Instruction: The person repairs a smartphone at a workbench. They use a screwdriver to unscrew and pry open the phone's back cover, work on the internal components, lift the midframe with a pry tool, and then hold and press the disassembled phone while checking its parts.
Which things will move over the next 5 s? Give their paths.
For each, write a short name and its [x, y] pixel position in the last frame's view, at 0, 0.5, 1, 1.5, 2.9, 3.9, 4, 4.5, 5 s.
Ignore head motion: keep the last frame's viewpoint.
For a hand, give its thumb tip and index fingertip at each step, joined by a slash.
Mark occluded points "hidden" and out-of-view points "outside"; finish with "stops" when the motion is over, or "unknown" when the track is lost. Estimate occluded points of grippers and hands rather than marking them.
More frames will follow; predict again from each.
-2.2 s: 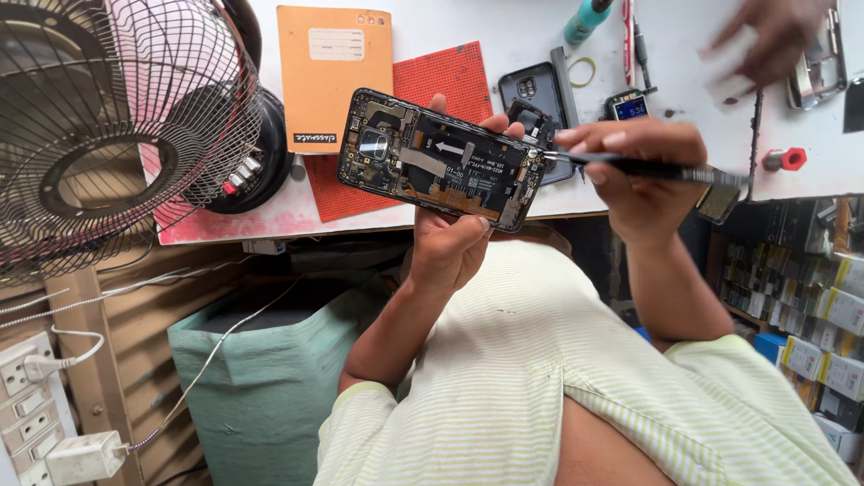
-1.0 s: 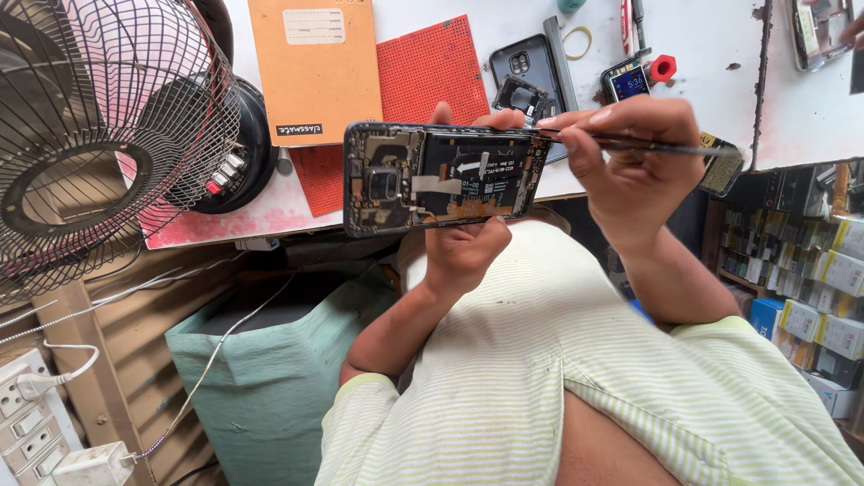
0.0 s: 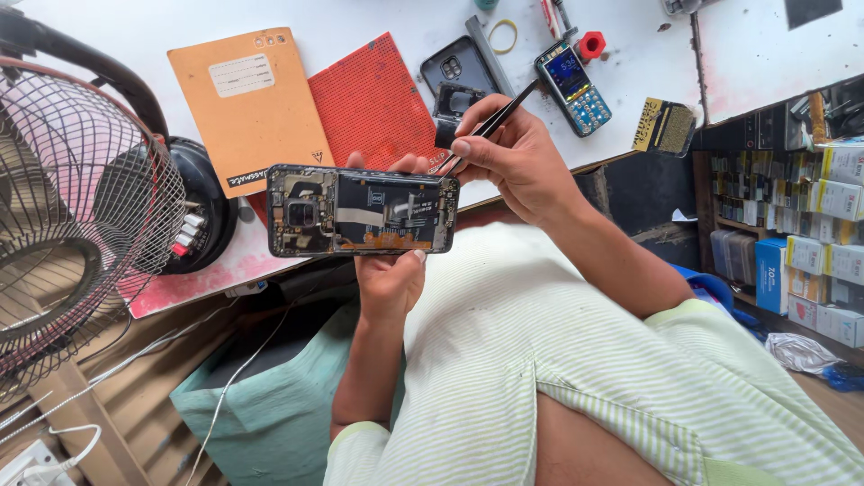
opened smartphone: [362, 212] [367, 196] [380, 188] [394, 177] [368, 157] [375, 171] [379, 168] [391, 165] [382, 178]
black tweezers: [489, 126] [498, 138] [524, 185] [522, 187] [366, 132] [366, 132] [366, 132] [366, 132] hidden
black phone battery: [389, 215] [393, 202] [397, 201] [410, 188] [387, 163] [395, 177] [399, 173] [413, 149] [461, 88]
black flex cable with white arrow: [402, 207] [392, 198] [381, 201] [382, 193] [351, 166] [360, 131] stops
left hand: [421, 254]/[353, 157] [419, 247]/[358, 142] [398, 257]/[391, 131] [409, 240]/[407, 123] [410, 194]/[373, 126] [415, 214]/[388, 149] [419, 211]/[404, 156] [420, 207]/[409, 160] [403, 215]/[392, 139]
right hand: [464, 141]/[468, 127] [478, 143]/[486, 127] [485, 204]/[494, 172] [508, 194]/[518, 162] [416, 167]/[414, 140] [431, 177]/[430, 145] [427, 183]/[427, 148] [442, 162]/[439, 141] [473, 116]/[489, 88]

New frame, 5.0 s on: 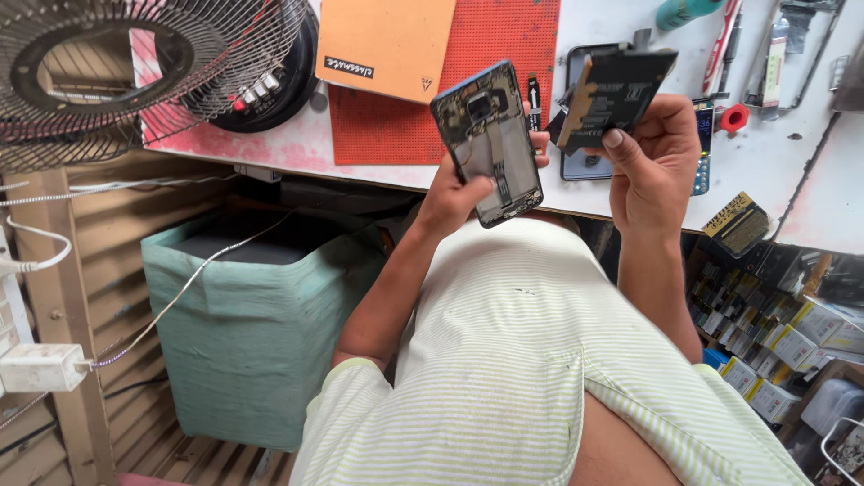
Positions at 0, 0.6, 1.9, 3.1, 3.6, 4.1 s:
opened smartphone: [487, 143] [508, 140] [522, 136] stops
black phone battery: [614, 99] [572, 142] [545, 161] [535, 160] stops
left hand: [487, 188]/[519, 111] [542, 201]/[548, 159] [498, 158]/[502, 105] [497, 160]/[505, 112] [509, 161]/[511, 116] [522, 164]/[516, 115]
right hand: [611, 131]/[639, 113] [570, 178]/[621, 125] [554, 191]/[581, 148] [545, 190]/[573, 145] [549, 190]/[575, 144] [557, 176]/[573, 138]

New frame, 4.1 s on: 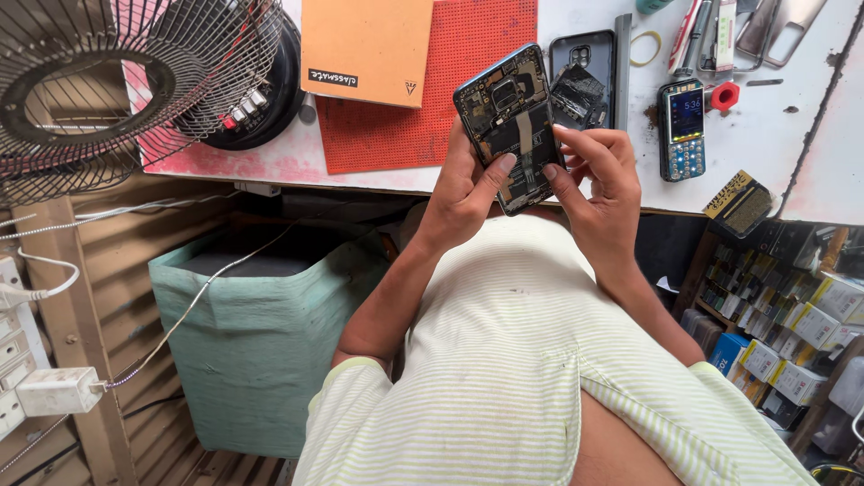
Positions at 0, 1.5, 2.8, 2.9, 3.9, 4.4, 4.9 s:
opened smartphone: [510, 128] [514, 151] [515, 159] [516, 160] [449, 147] [437, 146] [447, 152]
black phone battery: [521, 151] [522, 175] [521, 182] [522, 184] [460, 167] [450, 163] [458, 171]
black flex cable with white arrow: hidden [551, 81] [551, 81] [551, 81] [551, 81] [551, 81] [513, 130]
left hand: [509, 160]/[499, 112] [510, 180]/[503, 134] [505, 177]/[508, 134] [504, 176]/[507, 132] [444, 168]/[430, 116] [438, 169]/[418, 123] [460, 163]/[438, 124]
right hand: [545, 170]/[557, 131] [549, 145]/[549, 115] [548, 150]/[553, 123] [539, 160]/[554, 121] [624, 135]/[626, 120] [525, 90]/[529, 65] [522, 82]/[527, 74]

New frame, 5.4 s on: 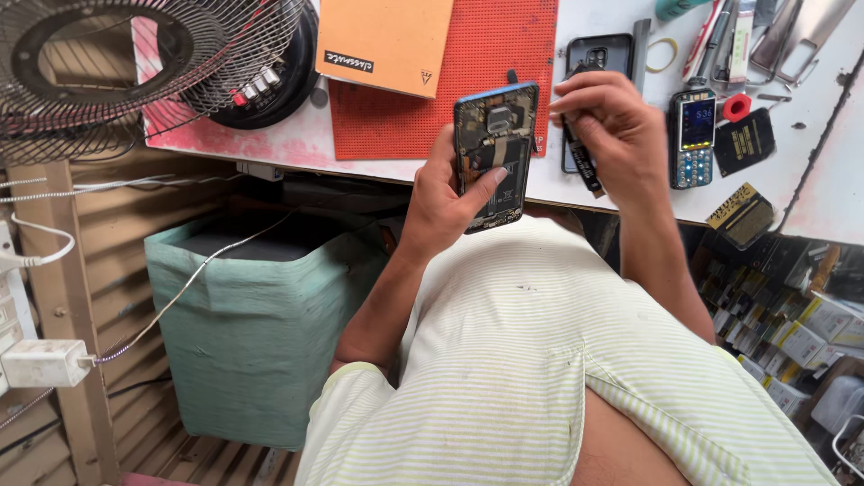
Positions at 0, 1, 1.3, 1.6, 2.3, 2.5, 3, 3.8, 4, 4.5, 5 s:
opened smartphone: [493, 157] [575, 186] [575, 186] [573, 184] [554, 205] [588, 211] [835, 320] outside outside outside outside
black phone battery: [494, 178] hidden hidden hidden [544, 232] [581, 237] [825, 344] outside outside outside hidden
black flex cable with white arrow: [581, 155] hidden hidden hidden [678, 199] [836, 231] outside outside outside outside outside
left hand: [501, 172]/[488, 138] [551, 224]/[562, 162] [548, 221]/[558, 152] [549, 225]/[565, 154] [560, 202]/[557, 176] [599, 203]/[600, 179] [852, 318]/[849, 288] outside outside outside outside
right hand: [572, 116]/[561, 111] [574, 197]/[574, 169] [573, 196]/[576, 167] [568, 192]/[573, 166] [579, 206]/[582, 186] [666, 218]/[660, 196] [862, 353]/outside outside outside outside outside

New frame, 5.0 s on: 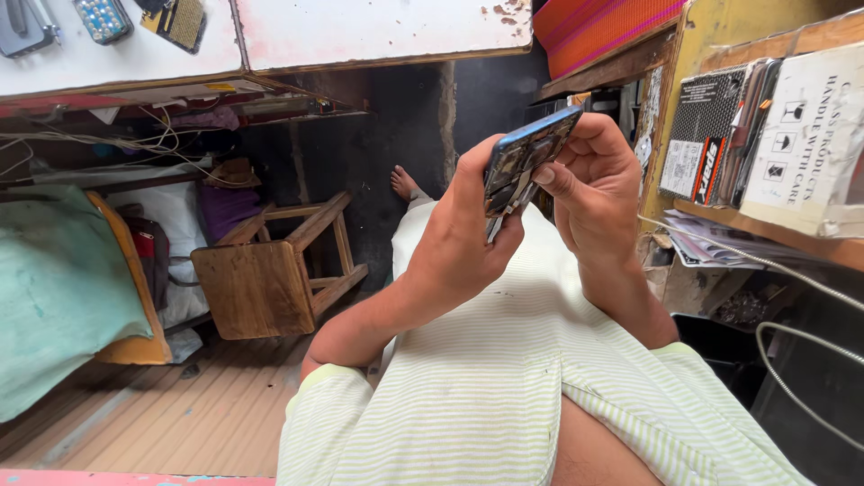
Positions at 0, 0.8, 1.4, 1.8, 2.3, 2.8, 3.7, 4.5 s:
opened smartphone: [527, 169] [529, 161] [519, 154] [489, 164] [443, 137] [443, 132] [476, 145] [478, 142]
black phone battery: hidden hidden hidden [485, 190] [456, 162] [457, 158] [488, 167] [490, 165]
black flex cable with white arrow: [517, 203] hidden hidden [502, 189] [471, 155] [474, 153] [501, 157] [504, 152]
left hand: [517, 213]/[506, 138] [488, 196]/[506, 144] [508, 188]/[494, 132] [495, 188]/[469, 125] [465, 151]/[419, 96] [464, 150]/[410, 89] [506, 207]/[426, 86] [500, 197]/[432, 82]
right hand: [542, 169]/[560, 130] [531, 162]/[547, 130] [531, 154]/[550, 117] [516, 154]/[529, 123] [503, 190]/[499, 145] [496, 205]/[497, 159] [532, 206]/[506, 170] [535, 211]/[515, 165]

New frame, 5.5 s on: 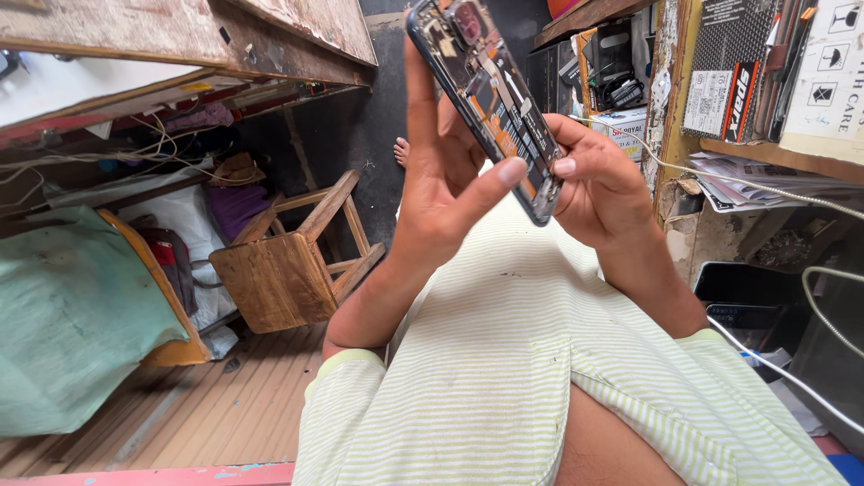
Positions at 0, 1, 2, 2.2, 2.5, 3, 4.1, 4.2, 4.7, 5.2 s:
opened smartphone: [486, 108] [488, 101] [493, 102] [493, 102] [490, 98] [480, 93] [504, 136] [506, 174] [522, 230] [547, 233]
black phone battery: [505, 132] [507, 131] [514, 131] [514, 131] [511, 126] [496, 121] [532, 152] [538, 180] [537, 235] hidden
black flex cable with white arrow: [518, 115] [521, 117] [527, 117] [527, 117] [531, 114] [525, 109] [536, 138] [532, 166] hidden hidden
left hand: [508, 168]/[400, 48] [518, 169]/[403, 31] [524, 168]/[408, 28] [524, 169]/[409, 30] [516, 164]/[398, 27] [478, 160]/[377, 38] [376, 189]/[390, 114] [357, 184]/[403, 143] [519, 240]/[513, 209] [533, 243]/[527, 226]
right hand: [564, 162]/[528, 127] [547, 157]/[522, 132] [555, 165]/[525, 132] [556, 164]/[526, 130] [563, 164]/[528, 128] [553, 175]/[537, 117] [604, 173]/[620, 122] [614, 177]/[615, 128] [573, 222]/[556, 179] [563, 238]/[570, 205]

